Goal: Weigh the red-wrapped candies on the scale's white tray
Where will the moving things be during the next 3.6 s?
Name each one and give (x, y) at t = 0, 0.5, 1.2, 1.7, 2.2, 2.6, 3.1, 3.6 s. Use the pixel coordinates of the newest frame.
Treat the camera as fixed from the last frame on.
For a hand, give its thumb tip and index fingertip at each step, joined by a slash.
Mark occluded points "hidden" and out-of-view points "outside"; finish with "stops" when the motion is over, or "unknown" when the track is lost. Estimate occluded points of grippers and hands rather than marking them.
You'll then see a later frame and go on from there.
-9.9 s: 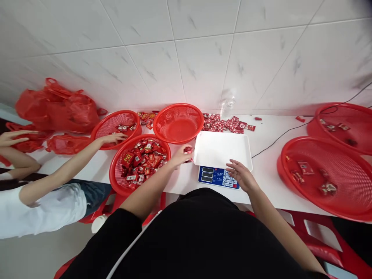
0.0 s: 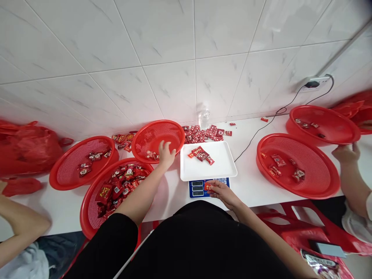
handful of red-wrapped candies: (201, 154) (201, 155) (201, 155) (202, 155) (199, 159) (193, 156) (174, 152) (163, 152)
left hand: (178, 151)/(176, 144) (213, 162)/(208, 153) (212, 162)/(207, 155) (205, 159)/(207, 156) (200, 161)/(203, 161) (195, 158)/(196, 157) (177, 147)/(174, 145) (160, 146)/(159, 145)

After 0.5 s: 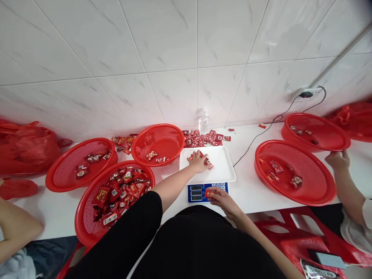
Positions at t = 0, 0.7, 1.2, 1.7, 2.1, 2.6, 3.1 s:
handful of red-wrapped candies: (201, 159) (201, 159) (202, 159) (199, 163) (193, 160) (175, 155) (163, 156)
left hand: (212, 166)/(208, 157) (211, 166)/(206, 160) (205, 164)/(206, 160) (200, 165)/(202, 166) (195, 162)/(196, 161) (178, 150)/(174, 149) (161, 150)/(160, 149)

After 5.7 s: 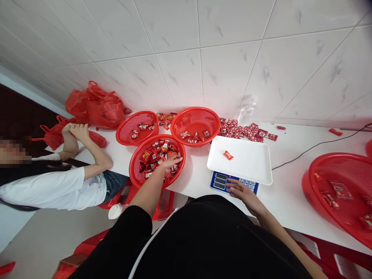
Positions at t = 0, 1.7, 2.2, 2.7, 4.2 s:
bunch of assorted red-wrapped candies: (172, 161) (223, 156) stops

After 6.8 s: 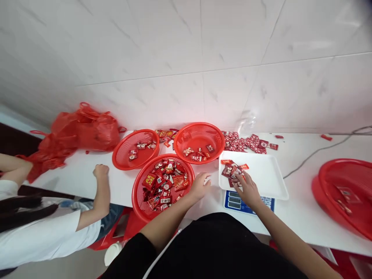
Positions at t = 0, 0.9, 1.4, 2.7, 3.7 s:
bunch of assorted red-wrapped candies: (233, 173) (240, 172) (244, 172) (253, 172) (358, 196)
left hand: (211, 181)/(215, 175) (236, 176)/(236, 164) (228, 166)/(229, 161) (253, 176)/(253, 169) (243, 166)/(237, 152)
right hand: (236, 186)/(234, 173) (248, 184)/(243, 175) (259, 178)/(254, 172) (256, 175)/(252, 169) (367, 193)/(361, 187)

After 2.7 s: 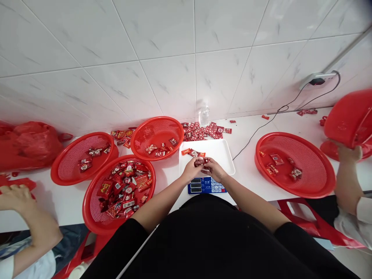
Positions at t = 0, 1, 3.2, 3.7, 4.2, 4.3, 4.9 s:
bunch of assorted red-wrapped candies: (202, 163) (270, 166) (273, 162) (272, 166) stops
left hand: (203, 166)/(203, 160) (198, 158)/(193, 146) unknown
right hand: (204, 165)/(203, 159) (275, 162)/(272, 158) (284, 166)/(278, 163) (256, 157)/(251, 153) (246, 158)/(241, 153) (245, 158)/(240, 153) (243, 159)/(238, 154)

